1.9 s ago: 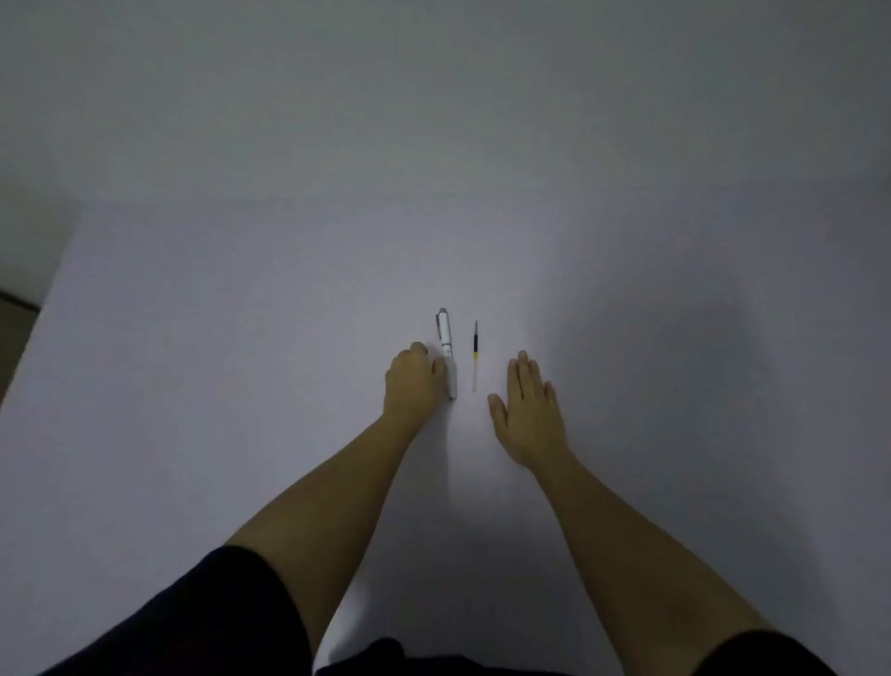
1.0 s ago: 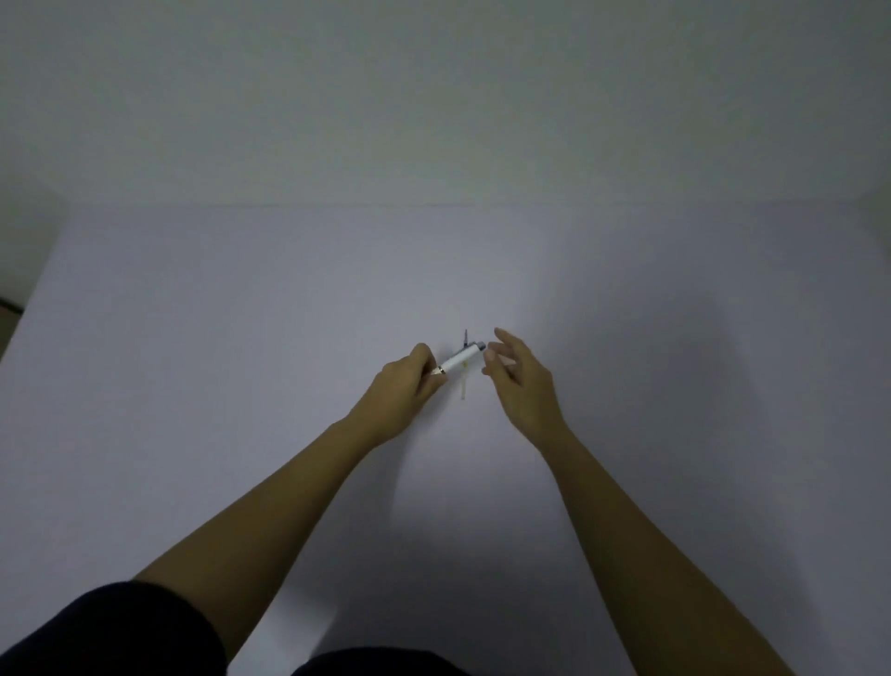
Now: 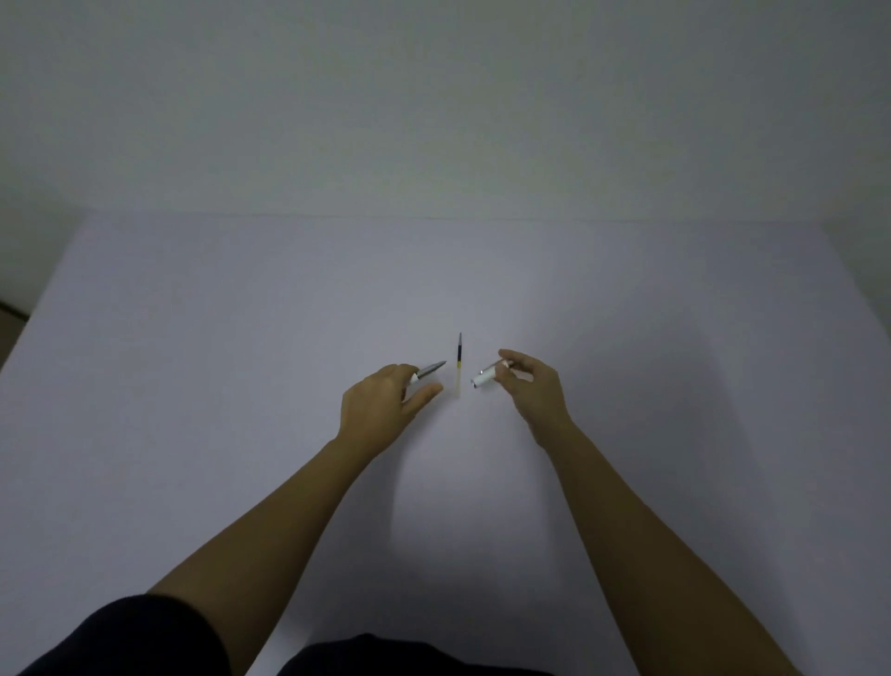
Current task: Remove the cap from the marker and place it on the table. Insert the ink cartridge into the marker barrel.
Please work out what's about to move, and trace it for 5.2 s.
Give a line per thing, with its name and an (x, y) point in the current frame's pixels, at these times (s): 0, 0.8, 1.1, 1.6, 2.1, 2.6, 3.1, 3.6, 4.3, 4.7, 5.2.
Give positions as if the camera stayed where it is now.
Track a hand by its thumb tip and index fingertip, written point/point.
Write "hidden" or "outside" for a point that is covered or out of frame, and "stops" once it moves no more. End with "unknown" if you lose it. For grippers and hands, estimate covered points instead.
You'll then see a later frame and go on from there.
white marker barrel: (411, 381) (410, 366) (419, 362) (430, 372) (434, 375) (437, 375) (436, 373) (434, 373) (419, 351) stops
white marker cap with clip: (489, 374) (491, 397) stops
silver marker tip section: (432, 368) (429, 348) (452, 354) (466, 373) (475, 380) (474, 385) (475, 384) (479, 384) (505, 301) (500, 371) (508, 398)
left hand: (436, 379)/(414, 380) (421, 363)/(418, 371) (424, 365)/(430, 353) (426, 374)/(424, 380) (432, 380)/(433, 371) (433, 381)/(434, 373) (435, 379)/(436, 371) (432, 374)/(436, 367) (420, 353)/(430, 362) (416, 348)/(426, 350) (421, 350)/(429, 352)
right hand: (498, 370)/(497, 358) (498, 375)/(503, 363) (483, 328)/(473, 335) (465, 369)/(460, 357) (462, 373)/(460, 358) (467, 367)/(471, 377) (469, 367)/(477, 372) (473, 371)/(480, 364) (506, 284)/(500, 263) (499, 360)/(501, 354) (504, 397)/(512, 392)

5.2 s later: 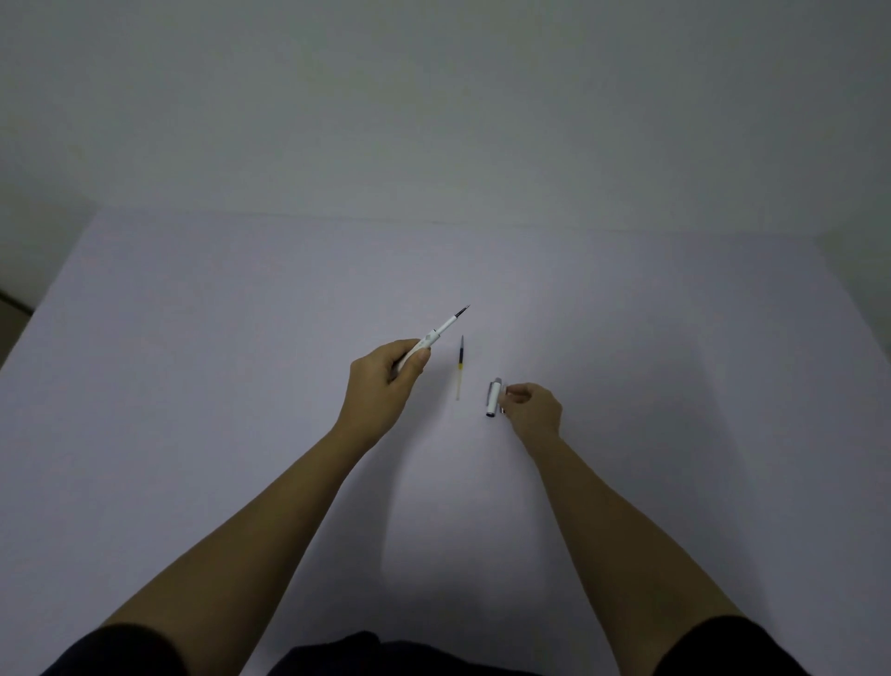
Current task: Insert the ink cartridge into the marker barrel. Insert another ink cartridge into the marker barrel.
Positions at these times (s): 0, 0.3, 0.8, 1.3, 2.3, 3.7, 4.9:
white marker barrel: (419, 348) (418, 348) (439, 356) (401, 341) (393, 328) (420, 324) (421, 291)
black and yellow ink cartridge: (459, 368) (459, 368) (459, 368) (459, 368) (446, 354) (478, 272) (442, 266)
white ink cartridge: (441, 329) (442, 327) (458, 330) (461, 367) hidden (469, 368) (469, 368)
left hand: (421, 348)/(429, 349) (422, 346)/(430, 349) (442, 358)/(445, 373) (403, 340)/(405, 356) (398, 325)/(399, 337) (423, 325)/(431, 321) (415, 298)/(419, 288)
right hand: (501, 397)/(509, 392) (509, 383)/(514, 380) (466, 320)/(458, 318) (457, 357)/(467, 356) (457, 352)/(459, 347) (473, 263)/(473, 256) (515, 387)/(522, 385)

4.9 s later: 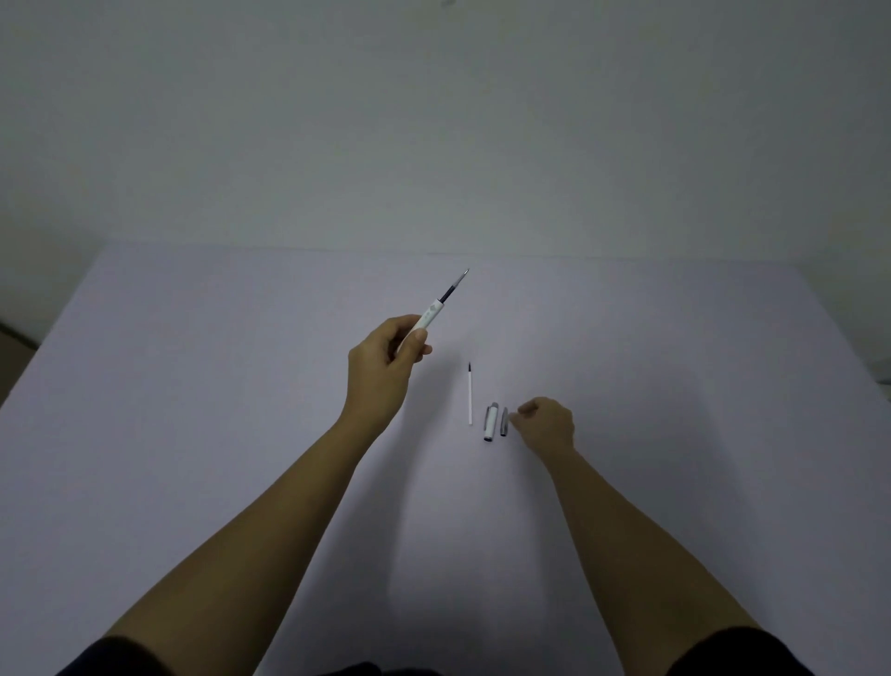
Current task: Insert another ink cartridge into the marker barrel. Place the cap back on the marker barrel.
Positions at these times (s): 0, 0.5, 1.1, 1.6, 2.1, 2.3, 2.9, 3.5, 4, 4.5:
white marker barrel: (423, 322) (410, 333) (418, 358) (421, 352) (420, 355) (420, 358) (419, 366) (411, 355) stops
black and yellow ink cartridge: (443, 300) (428, 313) (445, 340) (450, 338) hidden hidden hidden hidden hidden hidden
silver marker tip section: (504, 422) (509, 383) (498, 311) (479, 323) (466, 343) (466, 348) (460, 357) (455, 351) stops
left hand: (417, 328)/(422, 319) (404, 340)/(409, 331) (413, 365)/(420, 355) (413, 360)/(420, 346) (407, 359)/(420, 347) (406, 364)/(422, 350) (404, 369)/(420, 368) (396, 362)/(407, 345) stops
right hand: (516, 414)/(522, 412) (505, 382)/(504, 381) (498, 310)/(496, 305) (479, 322)/(479, 313) (459, 341)/(459, 332) (457, 343)/(457, 344) (457, 362)/(450, 351) (448, 345)/(448, 347) (447, 346)/(447, 334) (453, 341)/(451, 337)

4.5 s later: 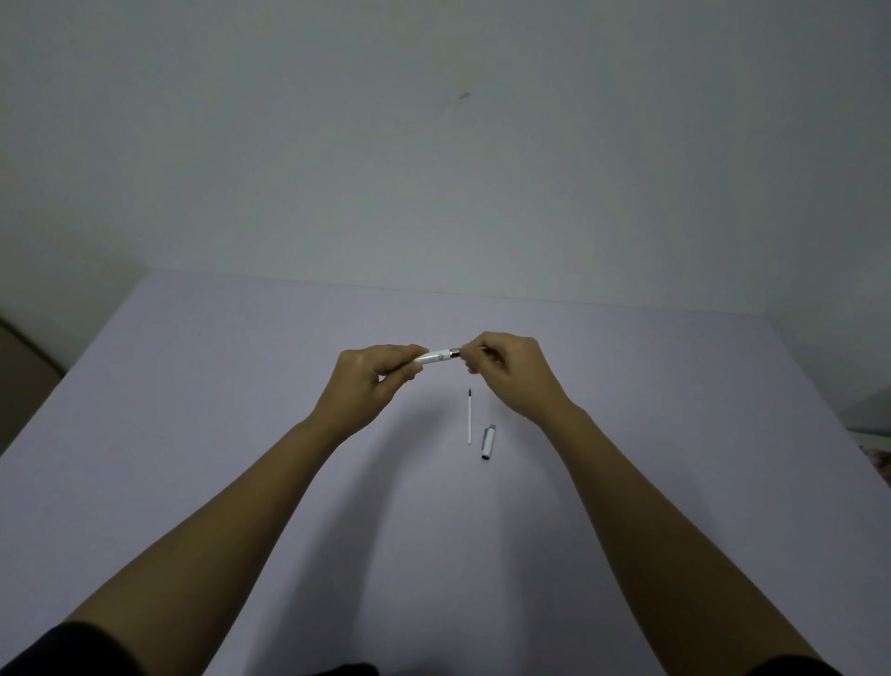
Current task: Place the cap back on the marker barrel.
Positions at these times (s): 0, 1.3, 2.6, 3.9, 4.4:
white marker barrel: (427, 358) (429, 358) (413, 365) (431, 380) (437, 416)
white marker cap with clip: (489, 443) (489, 443) (491, 388) (458, 351) (441, 384)
left hand: (416, 364)/(426, 349) (416, 362)/(427, 348) (405, 370)/(413, 359) (426, 383)/(416, 396) (437, 416)/(431, 432)
right hand: (461, 351)/(459, 348) (465, 347)/(462, 347) (493, 381)/(494, 384) (460, 346)/(450, 352) (483, 426)/(490, 405)

